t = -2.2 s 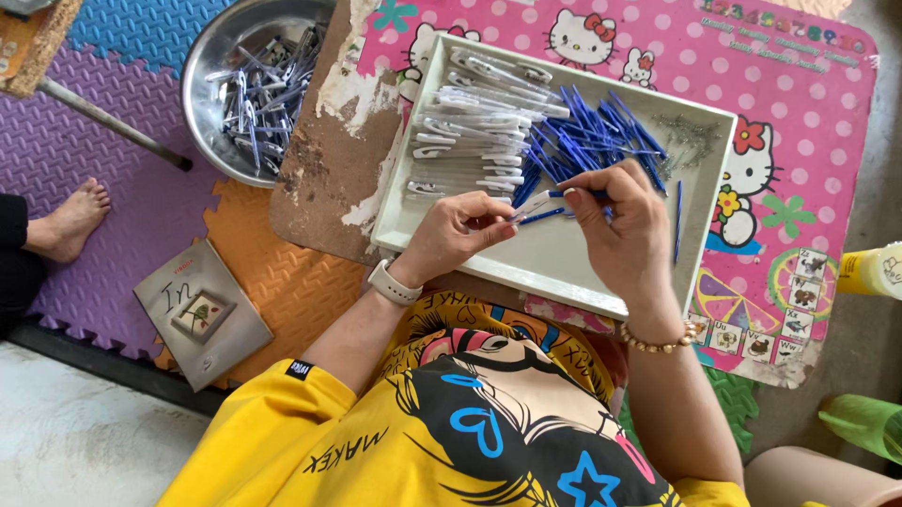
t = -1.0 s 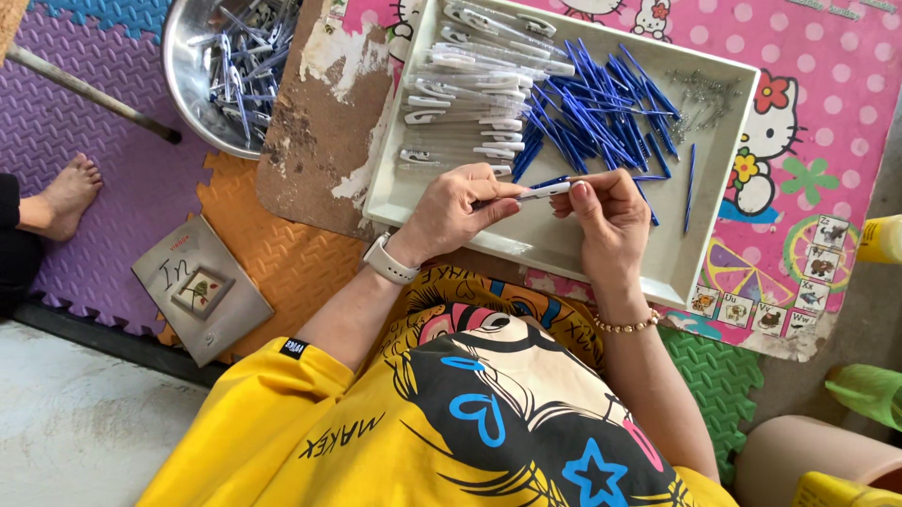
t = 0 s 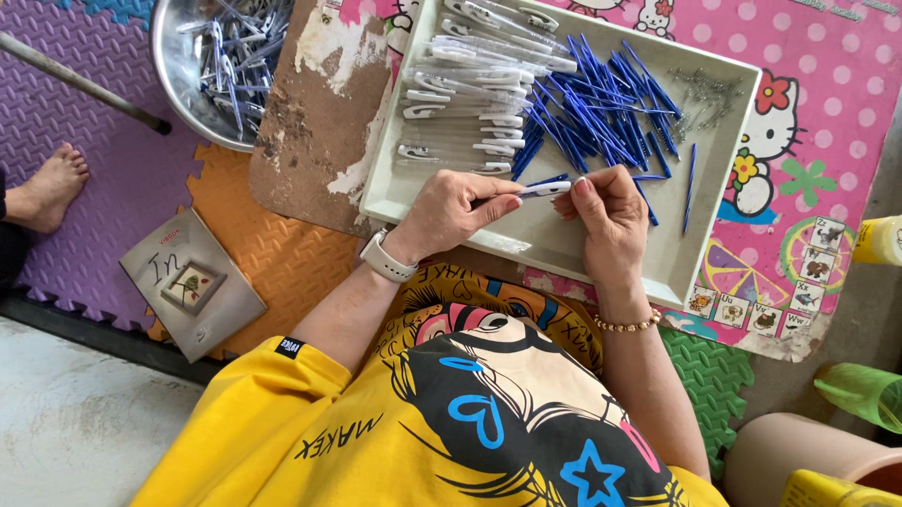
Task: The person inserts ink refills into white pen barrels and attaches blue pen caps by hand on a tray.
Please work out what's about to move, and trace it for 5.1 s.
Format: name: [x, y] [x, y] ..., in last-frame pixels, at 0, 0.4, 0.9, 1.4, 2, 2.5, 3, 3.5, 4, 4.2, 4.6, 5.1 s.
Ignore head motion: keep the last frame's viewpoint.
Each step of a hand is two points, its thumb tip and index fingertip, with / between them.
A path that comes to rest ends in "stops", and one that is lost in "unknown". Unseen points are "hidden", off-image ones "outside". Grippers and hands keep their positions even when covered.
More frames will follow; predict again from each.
white pen barrel: [538, 190] [535, 188] [538, 191] [548, 187] [219, 12] hidden hidden hidden hidden hidden hidden hidden
white pen barrel: hidden hidden hidden hidden hidden hidden [476, 79] [497, 157] [538, 140] [539, 151] [557, 175] [544, 174]
small metal spring: hidden hidden hidden hidden hidden hidden hidden hidden [649, 153] [661, 141] [723, 151] [684, 138]
left hand: [517, 198]/[528, 190] [515, 199]/[527, 193] [517, 206]/[525, 193] [499, 196]/[515, 188] [224, 27]/outside [479, 120]/[487, 94] [460, 108]/[479, 115] [506, 165]/[515, 149] [532, 166]/[543, 166] [539, 170]/[541, 168] [566, 184]/[566, 168] [531, 185]/[544, 167]
right hand: [582, 181]/[576, 188] [576, 182]/[571, 182] [590, 185]/[584, 182] [606, 179]/[613, 187] [597, 192]/[581, 205] [590, 188]/[576, 204] [712, 134]/[712, 127] [696, 126]/[705, 118] [650, 153]/[661, 136] [655, 151]/[666, 131] [694, 128]/[703, 115] [680, 132]/[688, 131]

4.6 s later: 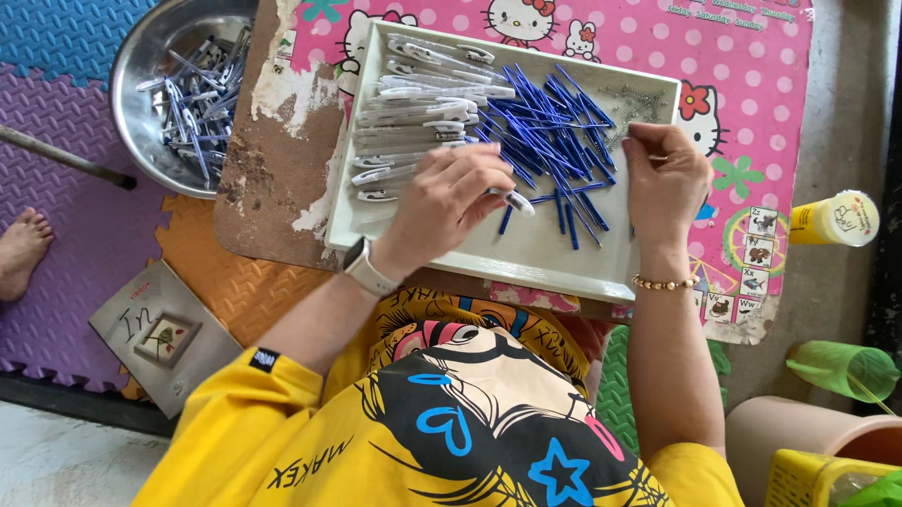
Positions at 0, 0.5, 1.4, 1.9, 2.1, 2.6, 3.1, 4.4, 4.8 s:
white pen barrel: [505, 194] [493, 194] [490, 201] [466, 185] [466, 186] [468, 182] [468, 181] [476, 188] [477, 190]
small metal spring: [654, 158] [614, 150] [523, 184] hidden hidden hidden hidden hidden hidden
left hand: [513, 201]/[512, 187] [482, 205]/[492, 188] [476, 204]/[495, 192] [458, 200]/[475, 182] [460, 196]/[480, 184] [460, 195]/[478, 183] [460, 193]/[478, 181] [466, 198]/[480, 183] [466, 200]/[482, 183]
right hand: [626, 140]/[631, 128] [610, 145]/[617, 144] [540, 202]/[522, 189] [547, 202]/[538, 194] [527, 204]/[517, 198] [510, 220]/[516, 220] [525, 175]/[519, 155] [502, 214]/[485, 200] [553, 168]/[562, 144]

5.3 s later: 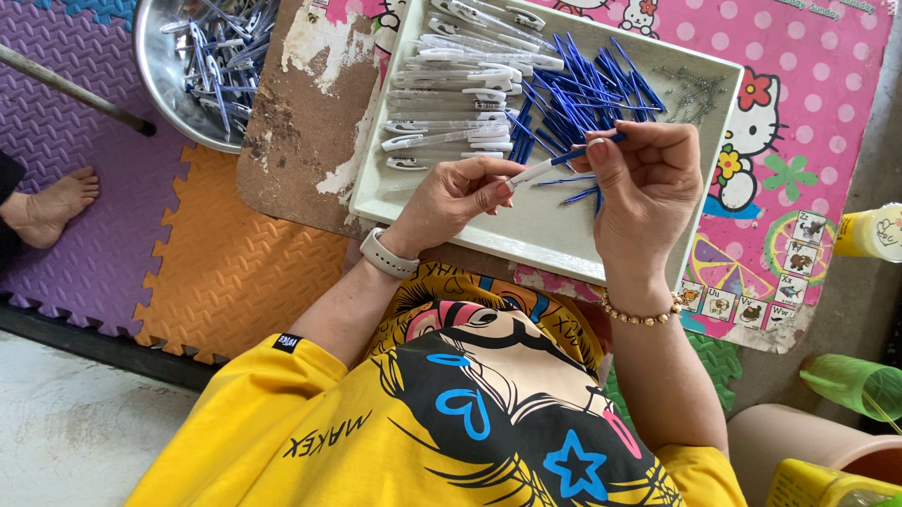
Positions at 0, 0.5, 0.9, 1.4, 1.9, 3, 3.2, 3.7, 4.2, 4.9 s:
white pen barrel: [524, 176] [524, 178] [524, 178] [525, 176] [524, 179] [536, 193] [540, 195] [343, 106] [183, 30] hidden
blue pen cap: [581, 151] [565, 163] [562, 164] hidden hidden hidden hidden hidden hidden hidden
left hand: [508, 188]/[523, 166] [509, 190]/[524, 170] [510, 187]/[524, 170] [509, 187]/[524, 170] [510, 189]/[523, 174] [527, 201]/[537, 184] [530, 204]/[543, 187] [345, 128]/[350, 123] [167, 50]/[159, 22] [448, 142]/[437, 125]
right hand: [596, 140]/[623, 133] [577, 146]/[594, 150] [575, 143]/[589, 156] [569, 155]/[571, 161] [562, 163]/[557, 163] [582, 178]/[576, 182] [592, 184]/[581, 187] [584, 175]/[567, 186] [572, 174]/[563, 187] [707, 203]/[685, 210]

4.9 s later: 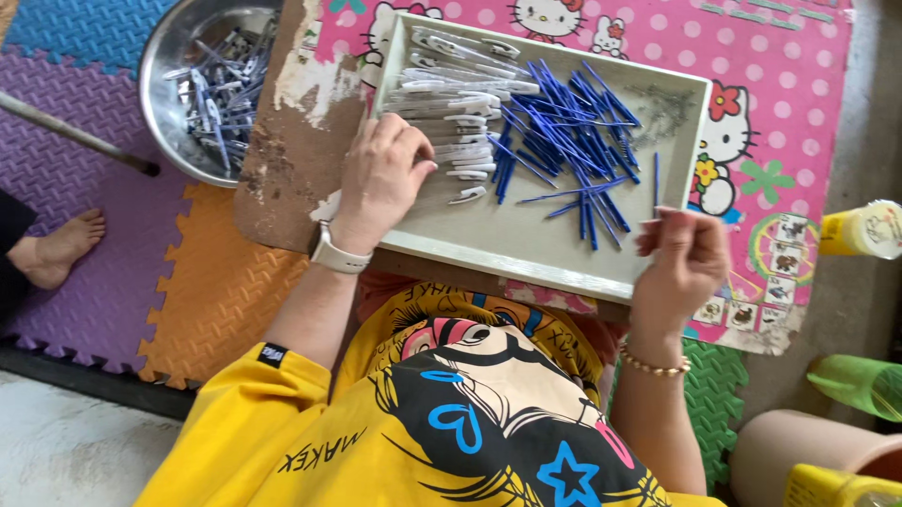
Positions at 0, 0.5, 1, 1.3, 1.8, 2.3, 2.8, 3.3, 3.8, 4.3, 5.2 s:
white pen barrel: hidden [458, 158] [501, 169] [518, 185] [524, 194] [521, 202] [516, 205] [501, 186] [504, 194] [503, 207] [494, 213]
blue ink refill: hidden hidden hidden hidden hidden hidden hidden hidden [600, 203] [600, 146] [489, 219]
small metal spring: hidden hidden hidden [644, 137] [567, 167] [549, 170] [542, 181] hidden hidden hidden hidden
left hand: [436, 167]/[425, 152] [455, 169]/[473, 142] [502, 202]/[504, 199] [512, 208]/[514, 202] [511, 212]/[523, 192] [511, 220]/[522, 201] [510, 218]/[522, 200] [495, 207]/[509, 168] [491, 211]/[512, 181] [486, 218]/[514, 194] [487, 216]/[510, 189]
right hand: [684, 212]/[664, 220] [656, 163]/[655, 155] [628, 149]/[631, 144] [638, 145]/[653, 116] [575, 169]/[571, 146] [547, 173]/[562, 163] [551, 176]/[545, 175] [542, 190]/[532, 190] [572, 193]/[567, 154] [568, 161]/[563, 143] [544, 191]/[545, 162]

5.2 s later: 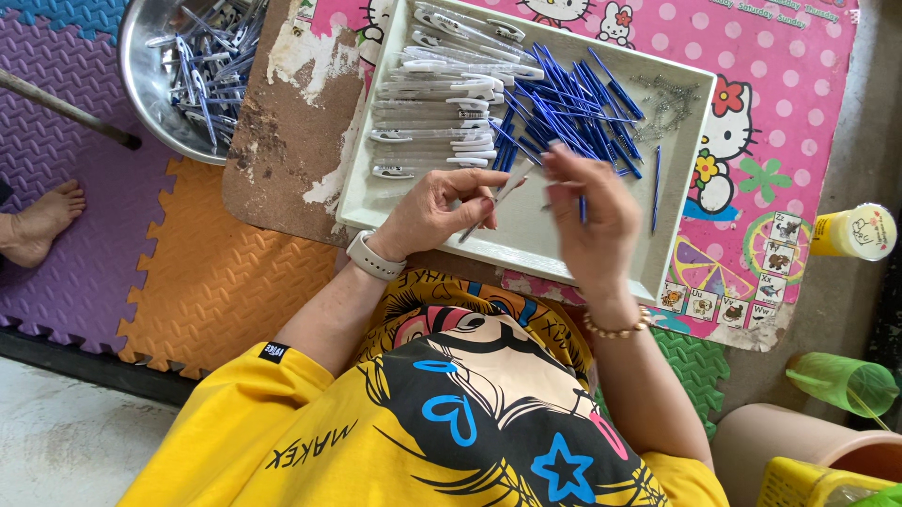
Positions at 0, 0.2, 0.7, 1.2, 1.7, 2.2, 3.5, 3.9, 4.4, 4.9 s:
white pen barrel: [495, 203] [488, 186] [482, 178] [485, 184] [493, 188] [498, 182] [509, 192] [503, 180] [139, 5] hidden
blue pen cap: hidden hidden hidden [543, 152] [536, 171] [541, 162] hidden hidden hidden hidden
left hand: [488, 205]/[512, 179] [482, 194]/[506, 167] [474, 187]/[497, 159] [475, 191]/[497, 170] [477, 195]/[499, 179] [482, 188]/[507, 179] [493, 201]/[512, 194] [480, 197]/[495, 186] outside [451, 195]/[440, 187]
right hand: [547, 182]/[551, 152] [582, 165]/[580, 150] [512, 185]/[522, 167] [560, 154]/[548, 142] [544, 166]/[535, 158] [558, 153]/[552, 140] [549, 168]/[544, 172] [566, 167]/[553, 159] [536, 174]/[529, 173] [589, 167]/[576, 163]

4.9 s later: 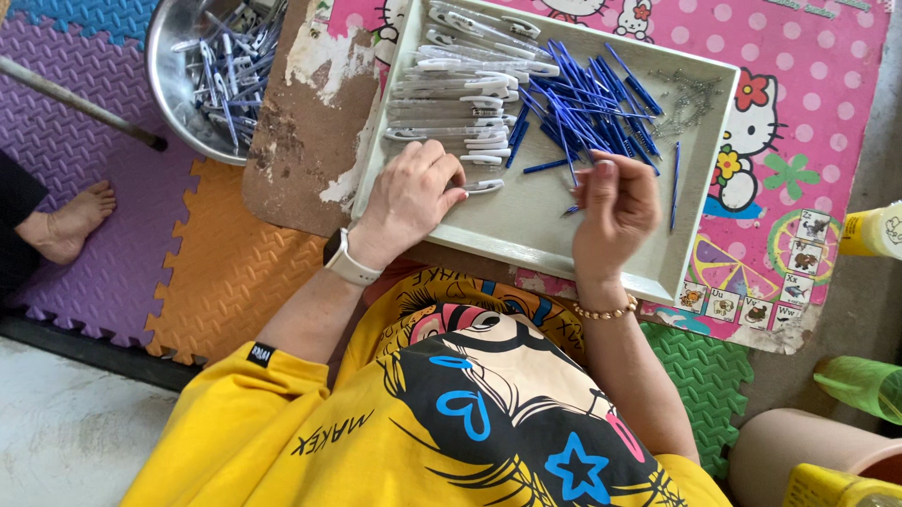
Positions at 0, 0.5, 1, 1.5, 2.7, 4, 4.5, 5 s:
white pen barrel: [448, 173] [515, 175] [506, 169] [509, 167] [513, 185] [503, 180] [496, 173] [478, 173]
left hand: [466, 192]/[455, 183] [508, 186]/[520, 165] [495, 181]/[509, 159] [498, 181]/[511, 159] [501, 196]/[518, 175] [495, 190]/[514, 172] [486, 183]/[505, 163] [478, 171]/[500, 151]
right hand: [606, 162]/[593, 158] [576, 159]/[579, 145] [620, 140]/[614, 125] [647, 148]/[647, 139] [540, 161]/[553, 153] unknown

